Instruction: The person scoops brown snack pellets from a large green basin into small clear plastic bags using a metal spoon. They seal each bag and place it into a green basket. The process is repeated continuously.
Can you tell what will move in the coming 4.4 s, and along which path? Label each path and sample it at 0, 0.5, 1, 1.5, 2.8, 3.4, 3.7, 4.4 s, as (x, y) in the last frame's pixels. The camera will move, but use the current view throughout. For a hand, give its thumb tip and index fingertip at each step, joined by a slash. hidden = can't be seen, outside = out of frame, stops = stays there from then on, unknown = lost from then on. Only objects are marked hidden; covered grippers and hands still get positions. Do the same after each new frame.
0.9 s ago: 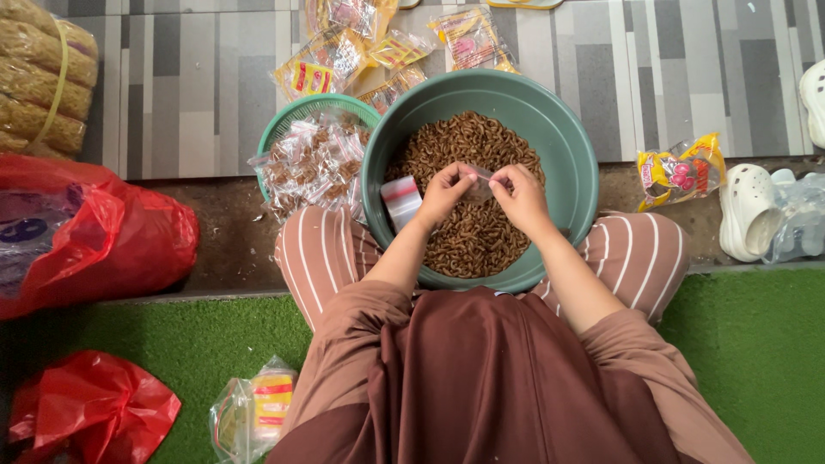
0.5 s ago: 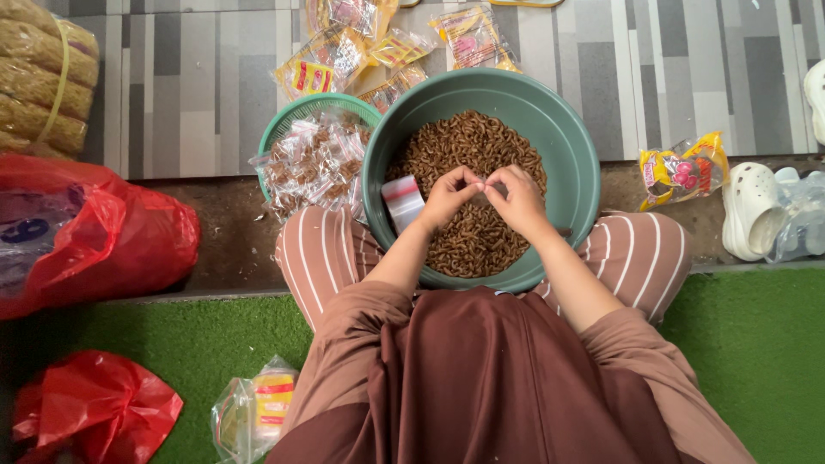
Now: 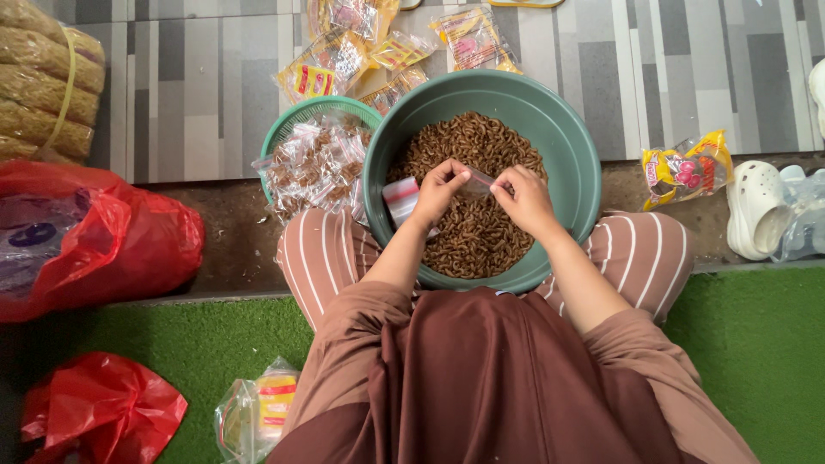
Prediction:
small clear plastic bag: hidden hidden hidden hidden (476, 194) (485, 198) (478, 202) (448, 187)
left hand: (467, 174)/(467, 176) (366, 123)/(366, 117) (407, 178)/(403, 170) (398, 180)/(398, 183) (476, 206)/(470, 207) (488, 216)/(481, 198) (478, 221)/(479, 198) (461, 197)/(451, 181)
right hand: (493, 189)/(500, 189) (493, 192)/(496, 182) (481, 219)/(480, 210) (475, 241)/(472, 228) (490, 187)/(491, 188) (489, 207)/(485, 194) (474, 214)/(471, 213) (529, 218)/(528, 217)

